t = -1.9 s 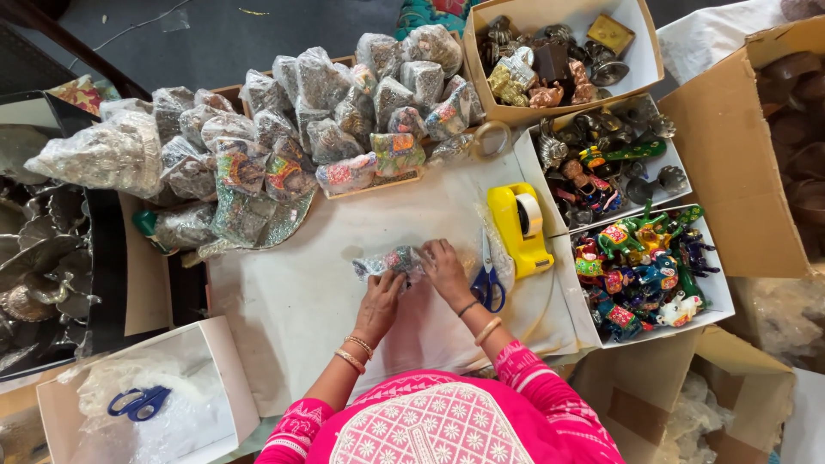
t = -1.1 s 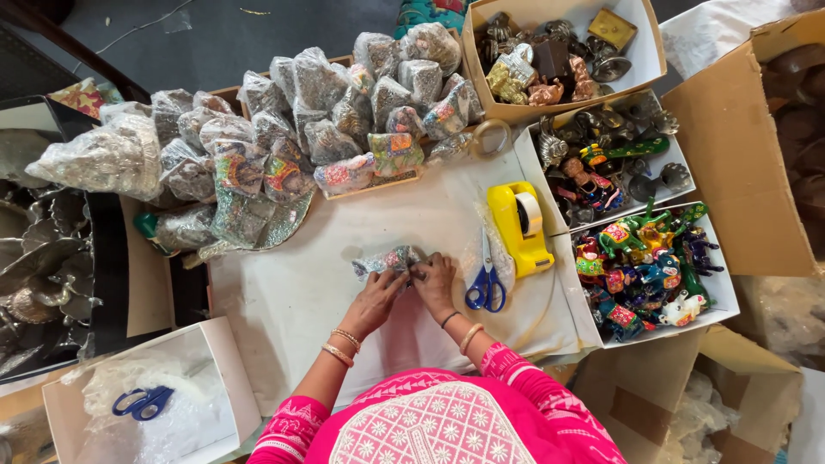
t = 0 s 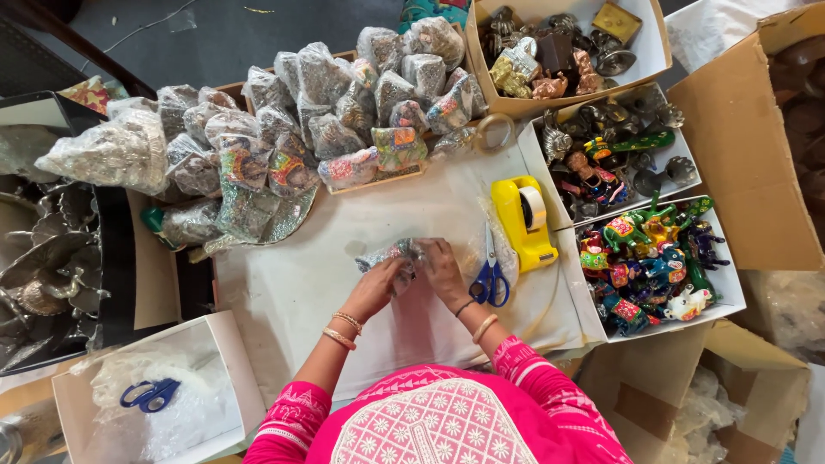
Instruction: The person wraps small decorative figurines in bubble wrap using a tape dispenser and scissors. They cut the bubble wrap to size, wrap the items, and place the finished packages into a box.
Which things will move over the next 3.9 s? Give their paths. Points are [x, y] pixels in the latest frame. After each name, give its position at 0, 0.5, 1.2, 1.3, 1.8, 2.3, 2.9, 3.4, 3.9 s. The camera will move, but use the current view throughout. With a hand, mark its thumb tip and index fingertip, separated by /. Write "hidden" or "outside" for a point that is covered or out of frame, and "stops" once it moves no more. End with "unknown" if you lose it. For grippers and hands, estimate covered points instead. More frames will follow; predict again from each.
bubble-wrapped colorful figurine: [393, 259] [390, 258] [390, 257] [389, 257] [391, 256] [390, 257] [391, 256] [385, 267] [355, 296]
left hand: [391, 282]/[408, 263] [401, 283]/[401, 279] [393, 303]/[405, 284] [389, 291]/[403, 280] [396, 293]/[395, 287] [396, 303]/[401, 288] [393, 302]/[396, 276] [390, 284]/[371, 263] [347, 309]/[336, 295]
right hand: [424, 260]/[415, 241] [414, 273]/[414, 254] [410, 271]/[411, 260] [412, 272]/[412, 260] [412, 272]/[411, 258] [409, 270]/[412, 258] [419, 249]/[420, 236] [413, 241]/[397, 254] [394, 278]/[384, 282]

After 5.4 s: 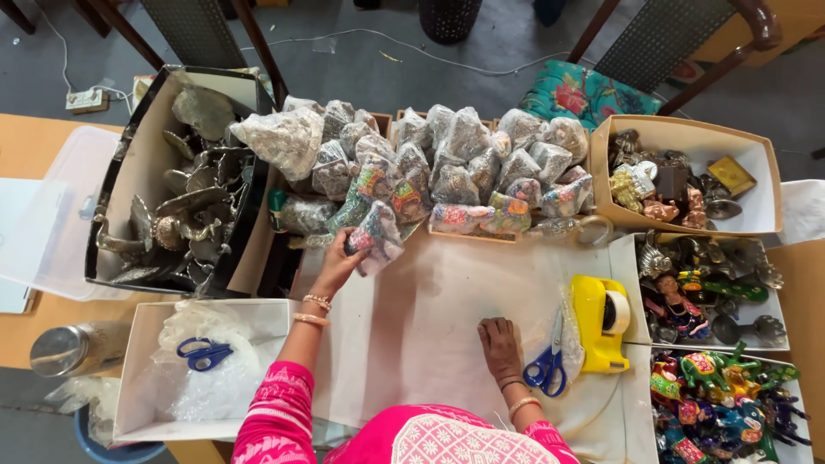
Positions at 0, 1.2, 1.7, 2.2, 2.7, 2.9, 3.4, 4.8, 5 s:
bubble-wrapped colorful figurine: [375, 237] [390, 222] stops
left hand: [371, 249]/[363, 233] [406, 288]/[397, 267] [403, 317]/[389, 281] [357, 312]/[354, 312] [274, 330]/[272, 326] [281, 349]/[270, 337] [319, 311]/[316, 304] [491, 328]/[496, 296] [488, 327]/[491, 296]
right hand: [479, 327]/[481, 323] [479, 324]/[481, 321] [481, 323]/[482, 320] [487, 324]/[489, 320] [491, 325]/[494, 323] [491, 327]/[494, 324] [489, 326]/[493, 323] [714, 289]/[714, 289] [659, 261]/[680, 244]

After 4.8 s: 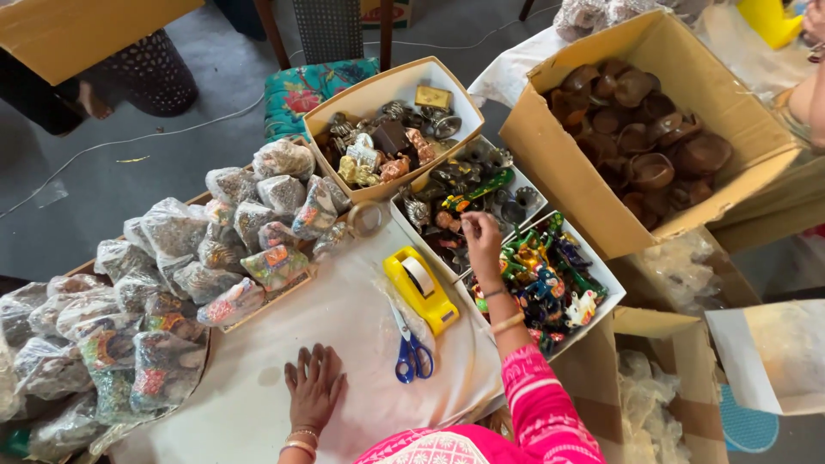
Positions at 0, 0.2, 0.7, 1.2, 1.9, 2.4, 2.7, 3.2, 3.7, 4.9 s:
ribbed silver metal figurine: [416, 211] [420, 211] [446, 200] [373, 354] [312, 381] [296, 388] [290, 401] [294, 389] [300, 392] [334, 370]
blue-handled scissors: [410, 349] [410, 349] [410, 349] [410, 349] [387, 388] [371, 402] [375, 382] [338, 424] stops
small white cloth: hidden hidden hidden hidden [381, 343] [389, 343] [388, 342] [385, 340] [395, 309] [429, 353]
small clear bubble wrap sheet: [407, 320] [407, 320] [407, 320] [399, 335] [382, 366] [325, 419] outside outside stops
left hand: [343, 376]/[326, 345] [342, 376]/[325, 347] [341, 376]/[327, 349] [340, 378]/[343, 362] [302, 376]/[305, 382] [300, 397]/[278, 382] [340, 413]/[355, 383] [309, 409]/[282, 380] [311, 418]/[291, 381] [344, 383]/[323, 363]
right hand: [465, 218]/[466, 216] [420, 220]/[422, 197] [441, 210]/[447, 192] [377, 360]/[376, 336] [388, 370]/[387, 337] [384, 356]/[387, 339] [396, 327]/[395, 309] [390, 350]/[388, 328] [399, 306]/[401, 303] [446, 340]/[435, 328]

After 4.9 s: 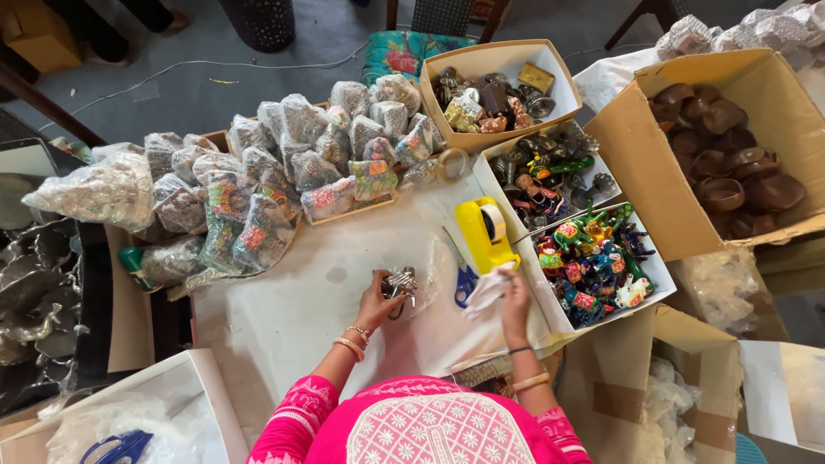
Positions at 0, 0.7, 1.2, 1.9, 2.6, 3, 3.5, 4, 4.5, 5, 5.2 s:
ribbed silver metal figurine: [398, 285] [400, 288] [398, 287] [393, 278] [374, 273] [381, 282] [384, 282] [368, 295] [362, 292] [368, 290] [361, 284]
small white cloth: [489, 290] [404, 276] [405, 271] [407, 264] [385, 264] [395, 293] [396, 280] [376, 285] [375, 298] [399, 282] [380, 296]
left hand: [406, 296]/[391, 275] [413, 298]/[398, 275] [412, 297]/[389, 256] [399, 286]/[382, 262] [355, 266]/[368, 261] [351, 271]/[365, 270] [371, 262]/[375, 265] [355, 264]/[392, 258] [347, 273]/[380, 254] [346, 269]/[379, 260] [338, 270]/[372, 261]
right hand: [507, 282]/[500, 269] [402, 262]/[405, 268] [390, 261]/[398, 270] [419, 251]/[412, 260] [389, 295]/[387, 271] [414, 299]/[410, 290] [392, 283]/[403, 281] [380, 293]/[373, 272] [374, 303]/[366, 282] [395, 283]/[391, 277] [376, 312]/[376, 284]

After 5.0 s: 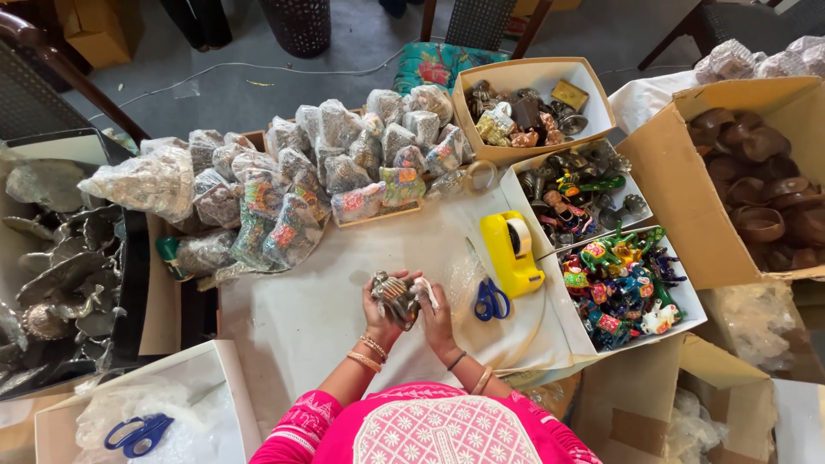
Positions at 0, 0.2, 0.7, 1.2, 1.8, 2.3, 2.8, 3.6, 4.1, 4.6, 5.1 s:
ribbed silver metal figurine: [393, 296] [387, 290] [405, 289] [380, 271] [379, 266] [392, 247] stops
blue-handled scissors: [489, 291] [489, 291] [489, 291] [489, 291] [490, 291] [526, 322] [489, 242] [494, 248] stops
small white cloth: [424, 291] [407, 303] [428, 302] [491, 299] [486, 304] [527, 323] [478, 247] [490, 292] [554, 261] [541, 250] hidden
small clear bubble wrap sheet: [460, 280] [460, 280] [460, 280] [460, 280] [460, 280] [495, 244] [483, 234] [452, 240] stops
left hand: [373, 274]/[406, 268] [365, 274]/[398, 269] [389, 278]/[402, 280] [382, 264]/[363, 271] [411, 293]/[407, 281] [459, 296]/[467, 272] [467, 295]/[470, 270] [408, 360]/[409, 337] [377, 394]/[378, 380] [391, 390]/[399, 378] [398, 404]/[405, 389]
right hand: [420, 292]/[416, 285] [401, 319]/[404, 291] [428, 302]/[422, 285] [485, 296]/[493, 285] [476, 314]/[494, 283] [514, 329]/[531, 306] [475, 270]/[488, 244] [494, 307]/[487, 283] [532, 271]/[558, 254] [489, 237]/[502, 225] [415, 280]/[409, 264]

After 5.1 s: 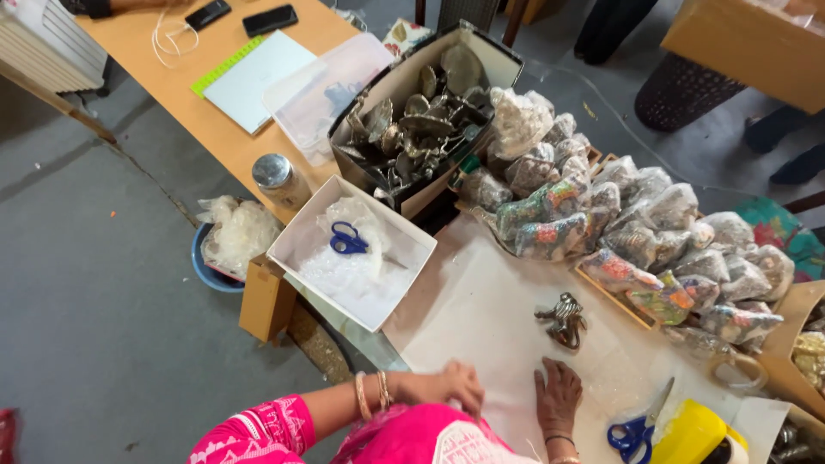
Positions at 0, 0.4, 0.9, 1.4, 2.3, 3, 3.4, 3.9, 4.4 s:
blue-handled scissors: [352, 241] [352, 241] [352, 241] [352, 241] [378, 270] [451, 255] [447, 268] [448, 255] [401, 281]
crumpled bunch of bubble wrap: [353, 231] [353, 231] [353, 231] [350, 246] [341, 259] [399, 249] [424, 248] [374, 264] [336, 258]
left hand: [460, 440]/[469, 436] [384, 296]/[381, 287] [383, 304]/[387, 298] [338, 259]/[332, 248] [366, 283]/[357, 281] [365, 291]/[357, 266] [412, 275]/[401, 230] [366, 284]/[359, 263] [347, 271]/[353, 261]
right hand: [537, 372]/[547, 357] [545, 376]/[552, 363] [548, 378]/[554, 365] [550, 379]/[557, 366] [385, 315]/[389, 272] [471, 254]/[464, 248] [463, 261]/[452, 255] [455, 273]/[455, 265] [410, 309]/[409, 299]

